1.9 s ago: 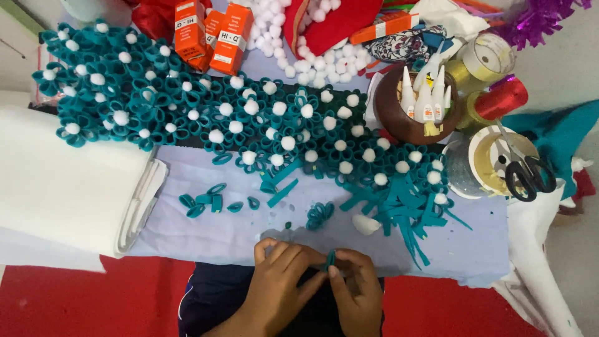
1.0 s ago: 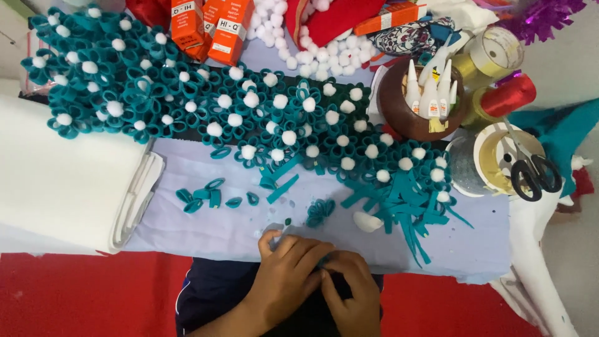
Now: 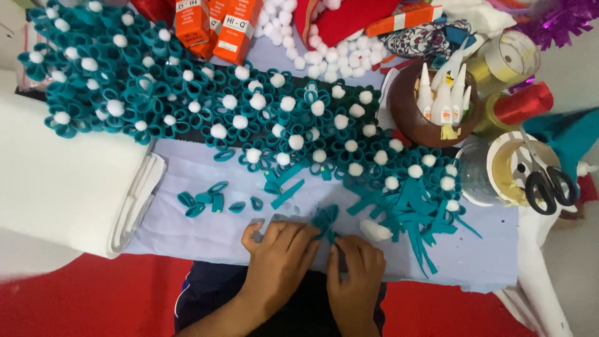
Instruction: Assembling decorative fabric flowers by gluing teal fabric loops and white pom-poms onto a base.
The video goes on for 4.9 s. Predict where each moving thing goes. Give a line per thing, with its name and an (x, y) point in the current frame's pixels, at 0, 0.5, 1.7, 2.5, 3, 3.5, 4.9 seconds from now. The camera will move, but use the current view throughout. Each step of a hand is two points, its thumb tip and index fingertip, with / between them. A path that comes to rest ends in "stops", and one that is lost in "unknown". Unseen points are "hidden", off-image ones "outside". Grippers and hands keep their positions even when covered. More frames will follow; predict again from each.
white glue bottle: (375, 229) (375, 229) (376, 233) (399, 279) (395, 287) (400, 289) (401, 300)
partly assembled teal fabric flower: (325, 220) (323, 218) (340, 247) (341, 243) (344, 247) (345, 251) (346, 254)
left hand: (314, 240)/(316, 232) (313, 241)/(316, 232) (322, 269)/(322, 267) (327, 265)/(325, 258) (328, 269)/(328, 263) (329, 274)/(328, 269) (330, 278)/(327, 274)
right hand: (334, 249)/(337, 239) (330, 245)/(332, 235) (365, 236)/(378, 234) (403, 285)/(404, 271) (399, 291)/(401, 277) (405, 295)/(408, 278) (407, 303)/(406, 287)

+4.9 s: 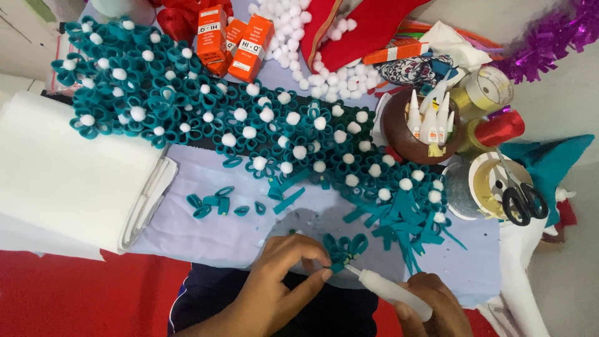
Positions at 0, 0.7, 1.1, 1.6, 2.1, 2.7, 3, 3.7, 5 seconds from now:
white glue bottle: (393, 294) (398, 297) (397, 299) (400, 253) (376, 245) stops
partly assembled teal fabric flower: (344, 250) (346, 252) (347, 254) (317, 219) stops
left hand: (330, 271)/(328, 266) (328, 274)/(329, 268) (331, 276)/(332, 271) (307, 245)/(307, 239) (308, 244)/(312, 239) (307, 241)/(308, 236) (309, 239)/(309, 237) (309, 237)/(310, 237) (312, 238)/(313, 234)
right hand: (399, 298)/(397, 285) (404, 301)/(403, 285) (405, 305)/(403, 289) (390, 257)/(397, 252) (369, 254)/(382, 260) (327, 249)/(334, 238) (328, 250)/(331, 245) (323, 250)/(327, 244) (320, 248)/(323, 236)

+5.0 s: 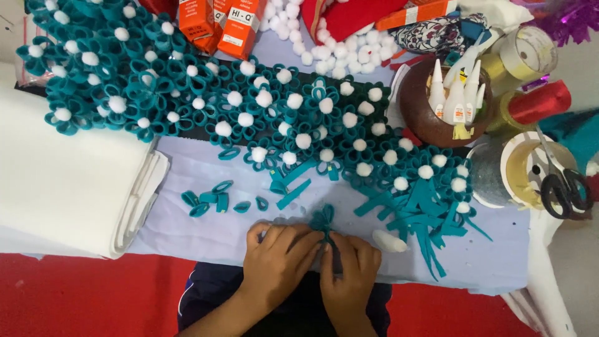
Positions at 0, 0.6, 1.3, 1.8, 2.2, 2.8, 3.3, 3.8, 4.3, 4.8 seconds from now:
partly assembled teal fabric flower: (322, 220) (323, 221) (323, 224) (325, 226) (327, 226) (328, 232) stops
teal fabric loop: (328, 238) (328, 235) (329, 241) (333, 240) (332, 245) (314, 243) stops
left hand: (319, 239)/(320, 234) (317, 239)/(321, 235) (317, 240)/(311, 231) (323, 243)/(310, 228) (312, 243)/(320, 241) (296, 237)/(302, 229) (300, 251)/(301, 228) (226, 219)/(229, 212) (228, 205)/(210, 173) (223, 189)/(227, 183)
right hand: (329, 246)/(332, 234) (329, 247)/(331, 241) (328, 252)/(333, 242) (343, 258)/(349, 248) (342, 259)/(346, 250) (343, 260)/(348, 250) (326, 253)/(344, 228) (335, 248)/(346, 232) (351, 266)/(351, 252) (355, 267)/(350, 258)

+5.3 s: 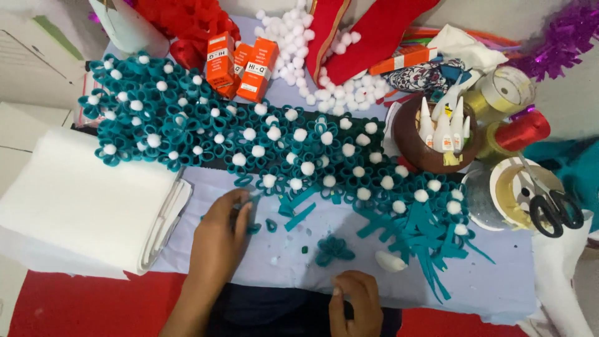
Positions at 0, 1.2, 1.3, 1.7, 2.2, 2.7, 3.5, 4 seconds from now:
teal fabric loop: hidden (325, 284) (323, 286) (330, 279) (336, 295) (333, 287) (336, 271) (332, 265)
left hand: (249, 208)/(246, 192) (327, 287)/(328, 278) (330, 289)/(332, 279) (330, 283)/(328, 273) (338, 296)/(333, 282) (334, 291)/(335, 273) (317, 276)/(315, 257) (320, 271)/(317, 260)
right hand: (339, 286)/(333, 284) (335, 287)/(334, 276) (340, 290)/(338, 283) (340, 290)/(342, 269) (342, 293)/(336, 289) (347, 304)/(351, 290) (333, 281)/(337, 274) (337, 273)/(340, 268)

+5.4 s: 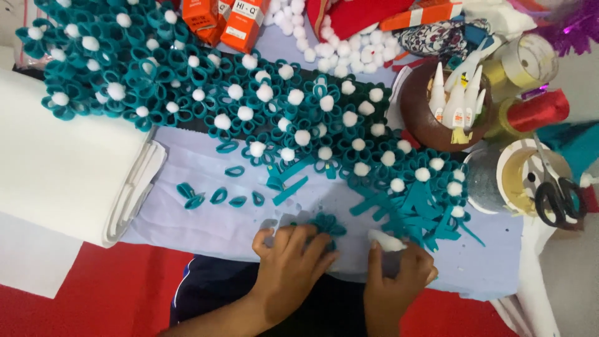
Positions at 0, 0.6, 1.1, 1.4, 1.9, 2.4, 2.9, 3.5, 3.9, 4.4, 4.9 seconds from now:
white glue bottle: (387, 242) (378, 254) (401, 286) (407, 292) (407, 294) (406, 297) (412, 300) (424, 308) (420, 320) (422, 318) (420, 323)
teal fabric loop: (330, 246) (318, 245) (341, 272) (345, 274) (345, 277) (344, 275) (347, 276) (351, 283) (352, 290) stops
left hand: (334, 252)/(323, 244) (316, 260)/(310, 248) (332, 273)/(337, 270) (338, 278)/(340, 273) (339, 282)/(341, 278) (338, 280)/(338, 276) (338, 279)/(340, 275) (332, 277)/(341, 288) (337, 282)/(342, 292) (333, 282)/(340, 295) (332, 284)/(341, 300)
right hand: (376, 245)/(400, 243) (382, 262)/(376, 246) (418, 287)/(411, 282) (424, 294)/(423, 282) (424, 295)/(423, 284) (420, 299)/(423, 286) (430, 300)/(429, 291) (449, 328)/(439, 288) outside/(437, 303) (433, 313)/(440, 303) (430, 310)/(441, 306)

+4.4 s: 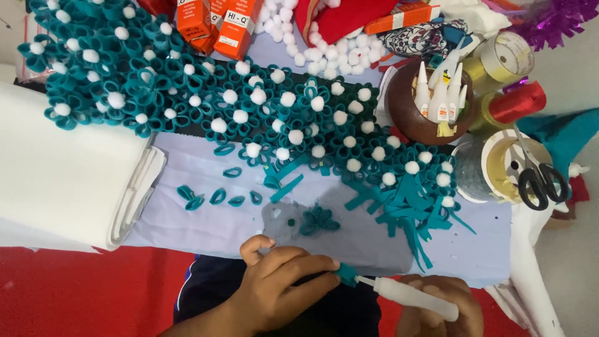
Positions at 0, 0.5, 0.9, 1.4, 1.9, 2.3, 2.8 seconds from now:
white glue bottle: (414, 298) (413, 303) (416, 301) (403, 249) (394, 233) (388, 232) (388, 232)
teal fabric loop: (347, 274) (348, 279) (348, 279) (320, 254) (320, 246) (322, 241) (317, 243)
left hand: (329, 268)/(336, 279) (328, 270)/(338, 284) (329, 276)/(337, 285) (317, 265)/(316, 256) (316, 253)/(319, 253) (320, 250)/(318, 247) (314, 251)/(311, 251)
right hand: (426, 295)/(431, 285) (423, 293)/(433, 288) (438, 298)/(430, 288) (398, 260)/(405, 246) (379, 237)/(394, 244) (377, 257)/(390, 261) (331, 236)/(332, 225)

